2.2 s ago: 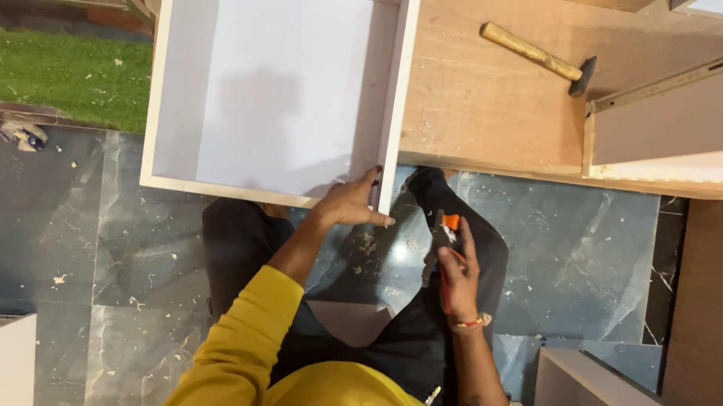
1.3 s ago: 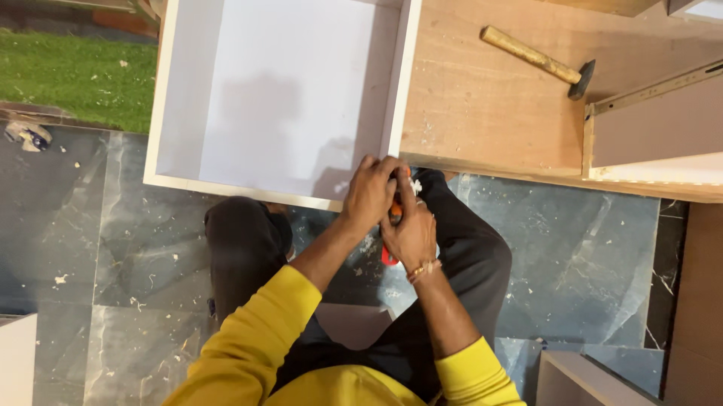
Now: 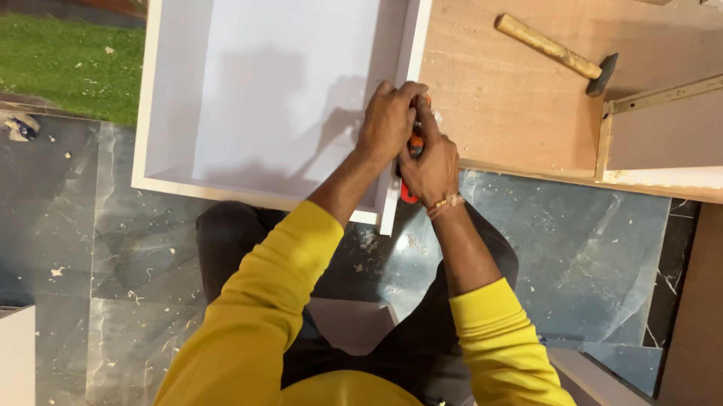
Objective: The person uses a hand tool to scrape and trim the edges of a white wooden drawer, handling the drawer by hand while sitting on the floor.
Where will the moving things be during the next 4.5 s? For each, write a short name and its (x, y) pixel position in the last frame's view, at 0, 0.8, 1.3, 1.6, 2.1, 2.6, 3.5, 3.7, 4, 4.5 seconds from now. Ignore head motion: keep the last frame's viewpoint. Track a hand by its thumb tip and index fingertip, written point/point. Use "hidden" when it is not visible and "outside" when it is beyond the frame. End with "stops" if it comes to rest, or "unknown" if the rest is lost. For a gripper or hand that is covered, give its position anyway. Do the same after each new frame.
small hand plane with orange knobs and red handle: (415, 147) (417, 133) (402, 233) (415, 144) (402, 225) (392, 278) (402, 217) (413, 153) (389, 270) (425, 110)
left hand: (408, 113)/(419, 94) (410, 98)/(421, 78) (396, 193)/(405, 176) (408, 111)/(419, 90) (398, 187)/(407, 166) (389, 236)/(399, 216) (398, 179)/(406, 159) (406, 121)/(417, 100) (386, 231)/(394, 211) (424, 82)/(420, 53)
right hand: (399, 143)/(423, 96) (401, 132)/(424, 84) (389, 225)/(411, 181) (400, 142)/(423, 95) (390, 213)/(413, 171) (379, 269)/(402, 227) (391, 208)/(412, 166) (396, 149)/(421, 104) (377, 262)/(399, 220) (416, 107)/(444, 60)

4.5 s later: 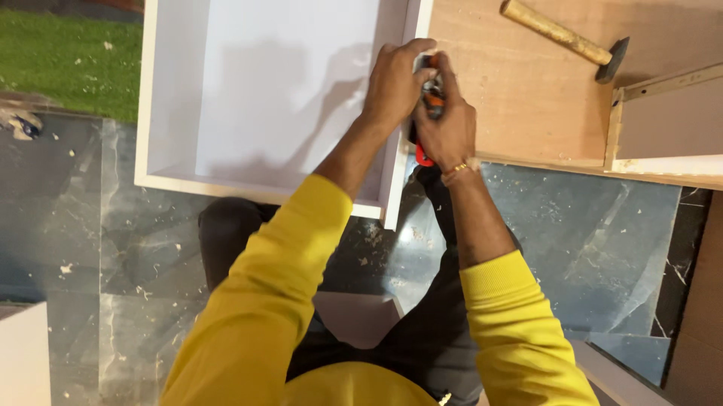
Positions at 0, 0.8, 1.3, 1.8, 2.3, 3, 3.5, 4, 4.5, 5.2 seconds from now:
small hand plane with orange knobs and red handle: (430, 105) (435, 256) (393, 285) (400, 252) (416, 175) (413, 180) (412, 195) (439, 241) (400, 325) (404, 347)
left hand: (429, 76)/(424, 46) (405, 201)/(384, 161) (391, 242)/(403, 224) (396, 215)/(406, 197) (409, 145)/(422, 125) (408, 148)/(421, 126) (406, 160)/(419, 139) (417, 256)/(404, 202) (406, 365)/(395, 274) (400, 373)/(374, 297)
right hand: (421, 103)/(449, 54) (419, 254)/(449, 215) (379, 273)/(402, 230) (386, 246)/(409, 204) (395, 178)/(421, 133) (396, 181)/(419, 137) (395, 192)/(419, 148) (432, 256)/(450, 219) (427, 344)/(417, 299) (446, 349)/(409, 316)

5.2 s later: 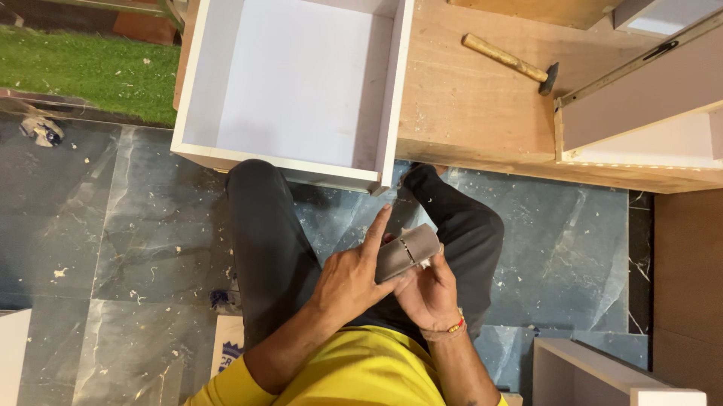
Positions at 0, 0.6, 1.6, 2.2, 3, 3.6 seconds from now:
small hand plane with orange knobs and red handle: (404, 253) (374, 249) (420, 260) (425, 220) (392, 224) (406, 98)
left hand: (402, 278)/(380, 204) (388, 275)/(367, 209) (393, 172)/(374, 151) (398, 179)/(377, 152) (388, 195)/(400, 173) (401, 77)/(413, 58)
right hand: (438, 251)/(407, 232) (416, 259)/(418, 233) (429, 257)/(428, 241) (431, 222)/(439, 197) (381, 222)/(397, 184) (393, 96)/(412, 59)

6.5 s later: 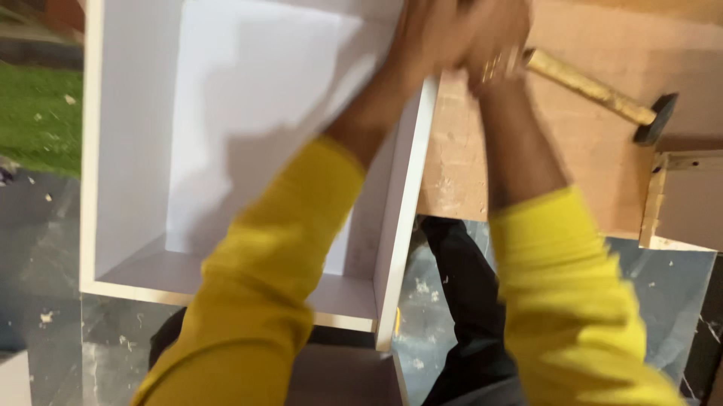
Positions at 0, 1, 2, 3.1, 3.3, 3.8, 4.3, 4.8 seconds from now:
small hand plane with orange knobs and red handle: hidden (461, 11) outside (456, 35) (411, 251) (454, 35) (430, 164) (432, 176)
left hand: outside (483, 28)/(463, 6) unknown
right hand: (460, 0)/outside (449, 40)/(478, 4) (454, 1)/outside (444, 49)/(469, 18) (401, 199)/(422, 166) (442, 35)/outside (419, 148)/(438, 116) (416, 153)/(442, 112)

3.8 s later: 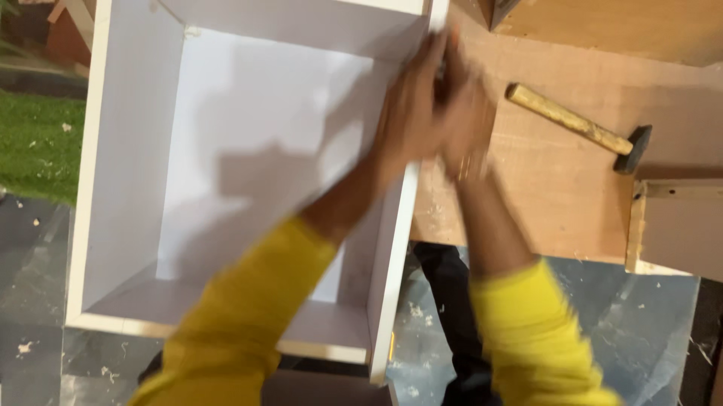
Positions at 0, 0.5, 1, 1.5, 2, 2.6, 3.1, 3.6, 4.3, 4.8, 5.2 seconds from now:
small hand plane with orange knobs and red handle: (443, 85) (422, 207) (423, 219) (446, 109) (409, 280) (438, 125) (408, 273) outside (410, 266) (394, 331) (381, 386)
left hand: (469, 82)/(440, 32) (445, 215)/(421, 156) (447, 220)/(419, 163) (467, 112)/(444, 62) (442, 286)/(405, 226) (465, 128)/(433, 74) (435, 279)/(404, 218) outside (434, 265)/(409, 208) outside (406, 395)/(378, 330)
right hand: (432, 83)/(459, 38) (411, 189)/(429, 158) (408, 196)/(433, 157) (432, 108)/(458, 66) (391, 257)/(413, 217) (425, 125)/(451, 80) (402, 256)/(421, 214) outside (397, 252)/(421, 209) (449, 2)/outside (391, 327)/(403, 287)

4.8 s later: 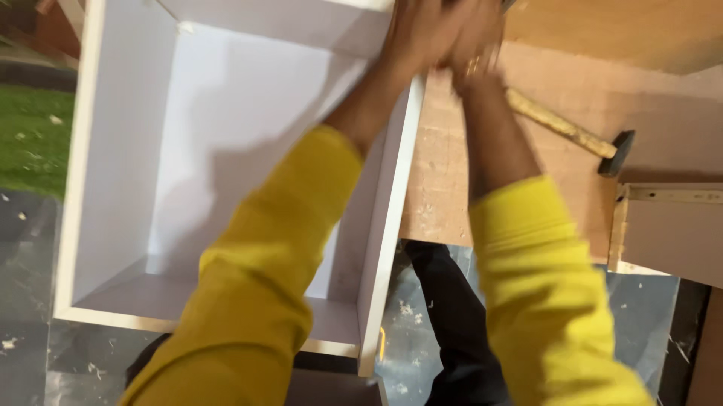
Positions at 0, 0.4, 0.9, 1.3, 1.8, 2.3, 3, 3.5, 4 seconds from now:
small hand plane with orange knobs and red handle: (386, 342) (372, 397) (397, 274) (415, 187) (404, 243) (445, 20) (397, 250) (447, 2) (374, 374)
left hand: (468, 21)/outside (397, 405)/(370, 342) unknown
right hand: (441, 21)/outside (383, 337)/(395, 298) unknown

